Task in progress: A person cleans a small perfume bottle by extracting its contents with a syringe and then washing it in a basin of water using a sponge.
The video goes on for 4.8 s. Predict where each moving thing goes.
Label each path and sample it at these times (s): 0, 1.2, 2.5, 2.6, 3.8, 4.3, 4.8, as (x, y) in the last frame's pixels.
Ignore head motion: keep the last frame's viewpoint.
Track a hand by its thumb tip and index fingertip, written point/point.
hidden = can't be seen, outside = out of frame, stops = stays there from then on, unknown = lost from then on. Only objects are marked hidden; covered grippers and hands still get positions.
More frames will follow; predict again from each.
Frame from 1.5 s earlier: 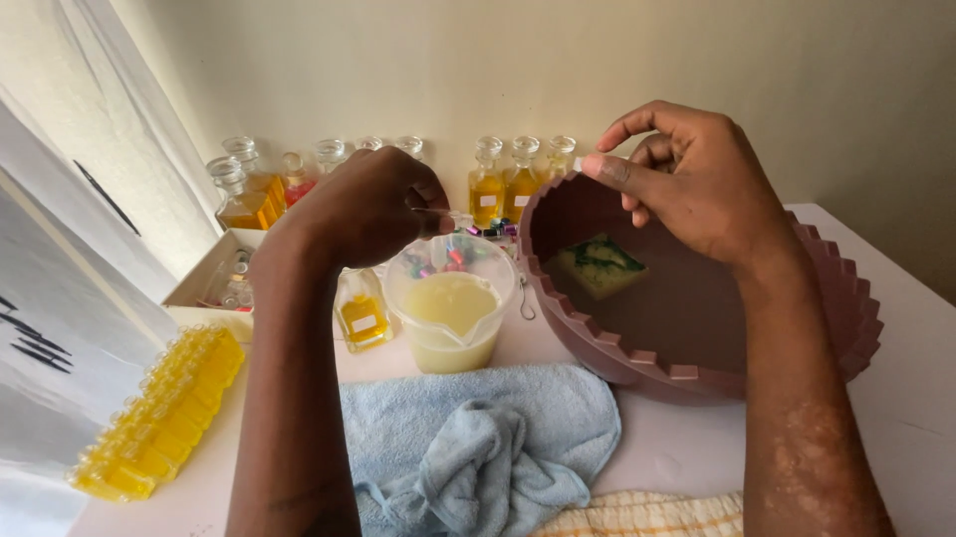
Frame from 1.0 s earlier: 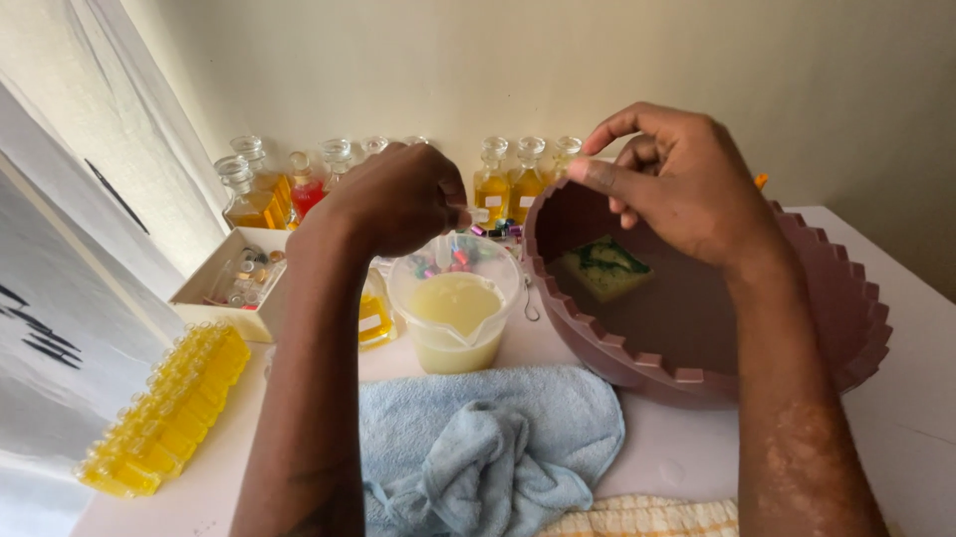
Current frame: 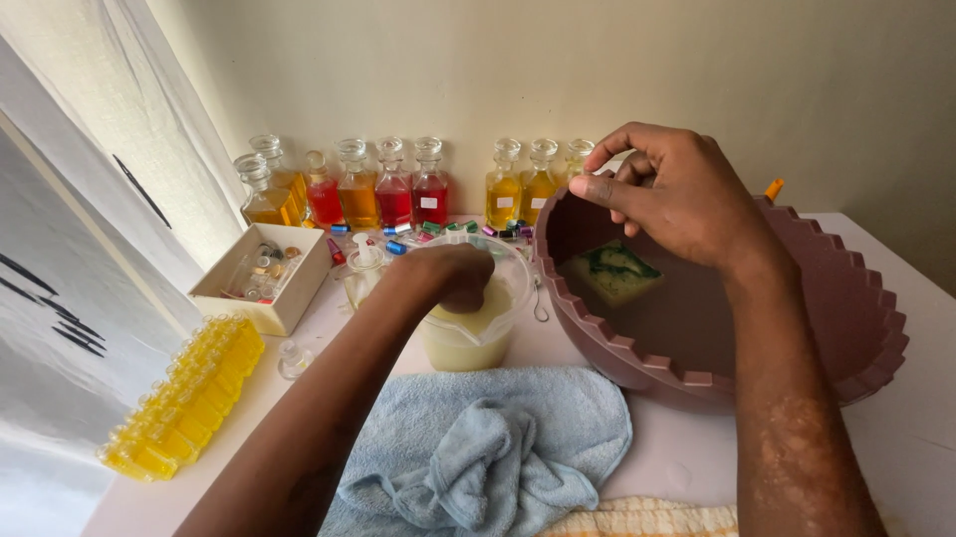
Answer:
small clear glass perfume bottle: hidden (474, 230) (509, 126) (476, 218) hidden (507, 143) (484, 166)
left hand: (461, 289)/(462, 293) (455, 238)/(470, 232) (438, 132)/(477, 197) (442, 134)/(486, 195) (442, 106)/(500, 165) (492, 177)/(522, 213) (504, 170)/(468, 195)
right hand: (575, 185)/(588, 181) (491, 276)/(468, 177) (515, 174)/(535, 138) (487, 212)/(506, 172) (600, 98)/(608, 86) (490, 197)/(532, 116) (481, 183)/(505, 119)

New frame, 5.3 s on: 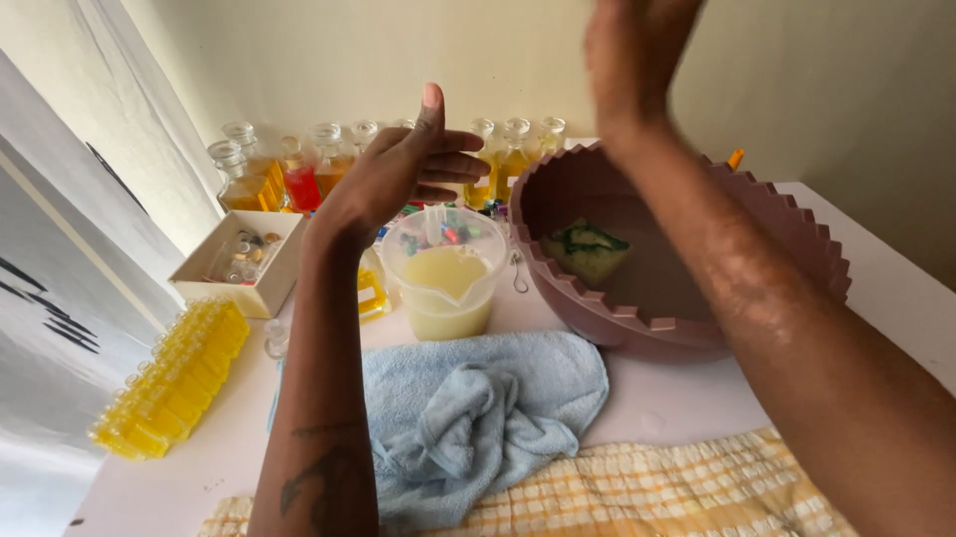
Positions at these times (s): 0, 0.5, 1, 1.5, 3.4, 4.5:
small clear glass perfume bottle: (462, 127) (467, 121) (470, 175) hidden hidden (469, 259)
left hand: (437, 93)/(484, 150) (477, 135)/(480, 161) (421, 71)/(482, 124) (413, 73)/(481, 127) (407, 72)/(484, 129) (463, 248)/(453, 247)

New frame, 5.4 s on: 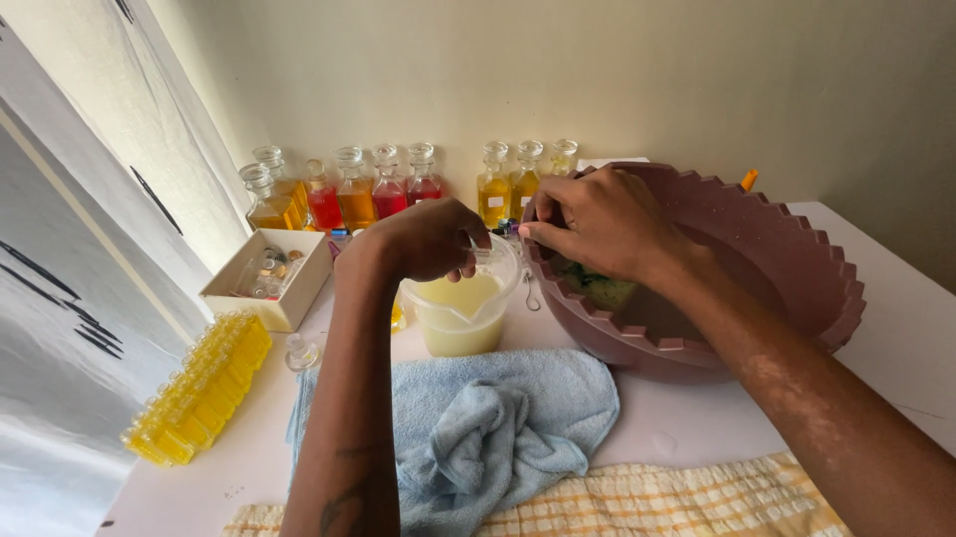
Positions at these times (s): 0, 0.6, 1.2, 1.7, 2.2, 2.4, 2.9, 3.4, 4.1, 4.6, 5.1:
small clear glass perfume bottle: (481, 257) (478, 256) (475, 255) (487, 229) (495, 179) (488, 179) (472, 179) (472, 238) (465, 257) (541, 161) (622, 179)
yellow and green sponge: (602, 288) (602, 288) (602, 288) (602, 288) (602, 288) (602, 288) (602, 288) (602, 288) (602, 288) (594, 262) (653, 197)
left hand: (469, 261)/(488, 257) (468, 307)/(472, 273) (468, 271)/(485, 259) (490, 241)/(509, 226) (469, 176)/(491, 214) (464, 179)/(485, 222) (457, 153)/(489, 188) (461, 243)/(472, 251) (456, 259)/(463, 259) (549, 171)/(544, 154) (603, 166)/(605, 174)
right hand: (532, 233)/(547, 218) (536, 238)/(553, 226) (529, 235)/(536, 209) (495, 261)/(484, 199) (533, 156)/(547, 149) (605, 51)/(616, 74) (476, 214)/(483, 149) (513, 216)/(517, 168) (606, 279)/(607, 241) (588, 274)/(588, 278) (636, 181)/(627, 156)

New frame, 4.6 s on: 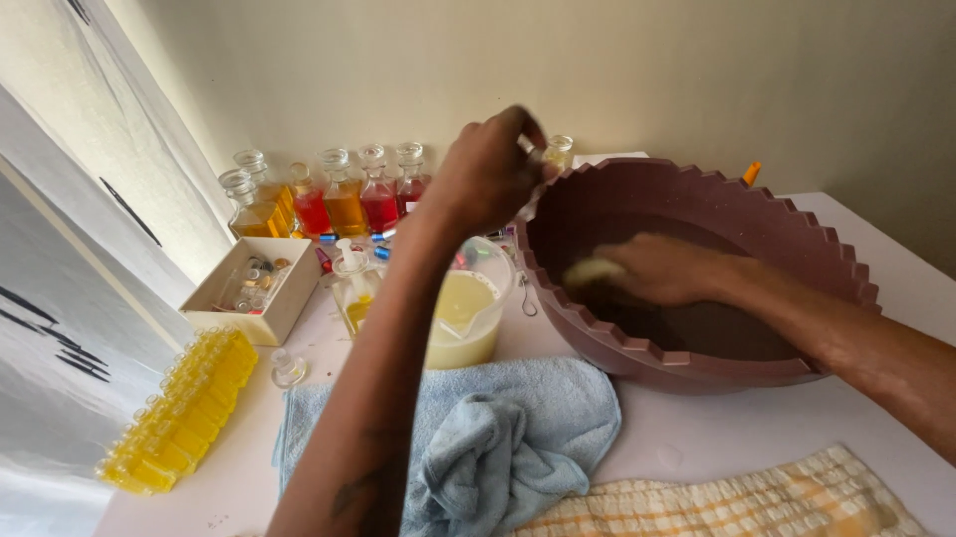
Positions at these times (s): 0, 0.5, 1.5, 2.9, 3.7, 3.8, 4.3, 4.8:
small clear glass perfume bottle: (535, 157) (620, 171) hidden hidden hidden hidden hidden hidden
yellow and green sponge: (595, 274) (655, 200) (652, 272) (663, 199) (655, 198) (627, 192) (654, 185) (661, 225)
left hand: (543, 166)/(537, 149) (600, 158)/(602, 167) (629, 239)/(609, 222) (654, 235)/(658, 243) (626, 234)/(623, 230) (642, 218)/(632, 216) (658, 214)/(661, 223) (624, 197)/(611, 220)
right hand: (586, 273)/(587, 276) (635, 175)/(625, 149) (664, 271)/(639, 262) (656, 175)/(665, 197) (664, 181)/(682, 195) (642, 182)/(663, 197) (664, 156)/(690, 208) (660, 232)/(662, 216)

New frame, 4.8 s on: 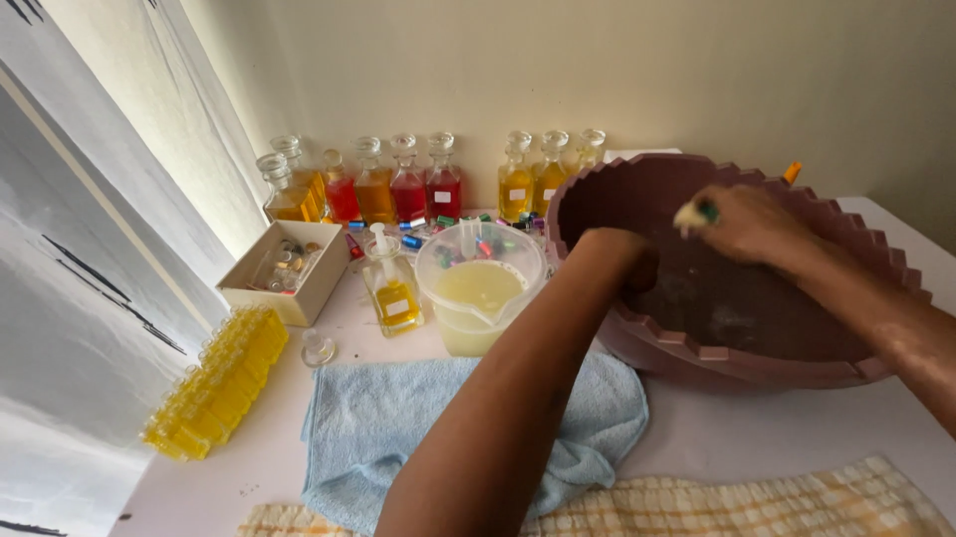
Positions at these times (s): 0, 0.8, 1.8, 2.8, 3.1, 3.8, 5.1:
yellow and green sponge: (695, 216) (690, 166) (686, 267) (687, 181) (690, 187) (691, 260) (699, 181)
left hand: (654, 190)/(639, 214) (685, 206)/(685, 218) (645, 300)/(649, 272) (674, 216)/(682, 205) (677, 215)/(688, 201) (659, 259)/(668, 265) (664, 223)/(654, 213)
right hand: (689, 229)/(691, 213) (694, 163)/(681, 179) (682, 274)/(679, 268) (694, 161)/(706, 202) (700, 156)/(695, 214) (672, 223)/(679, 239) (677, 181)/(701, 198)

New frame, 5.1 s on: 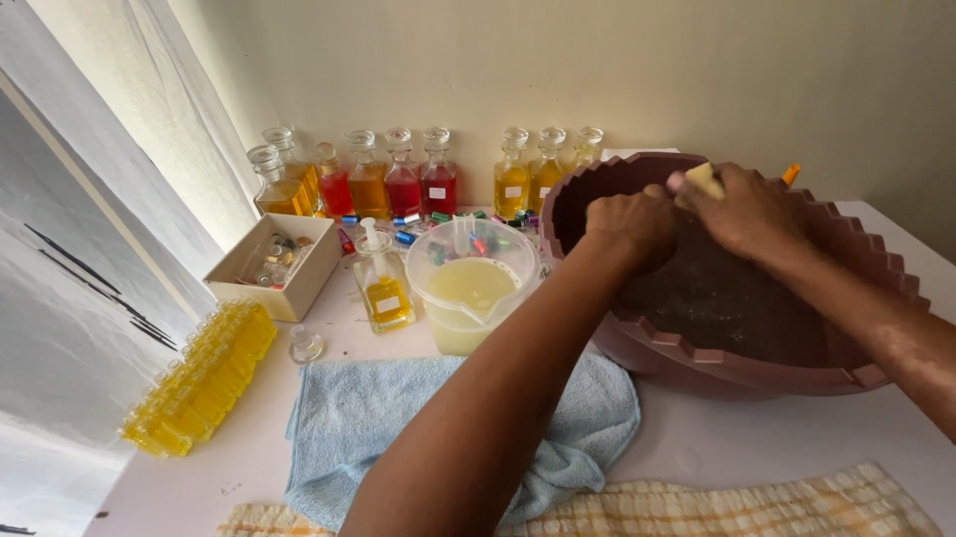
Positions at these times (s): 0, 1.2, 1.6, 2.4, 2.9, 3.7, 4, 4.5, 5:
yellow and green sponge: (702, 182) (689, 184) (687, 214) (697, 199) (685, 197) (704, 235) (681, 208) (690, 209) (682, 218)
left hand: (667, 223)/(656, 213) (662, 162)/(654, 185) (640, 161)/(629, 174) (677, 188)/(666, 193) (666, 185)/(643, 189) (661, 190)/(626, 188) (665, 190)/(669, 184) (660, 176)/(660, 195) (649, 173)/(638, 188)
right hand: (680, 181)/(703, 199) (665, 195)/(673, 174) (681, 217)/(690, 207) (666, 174)/(665, 178) (684, 204)/(668, 184) (708, 225)/(712, 225) (667, 191)/(699, 225) (680, 195)/(712, 216) (677, 206)/(676, 201)

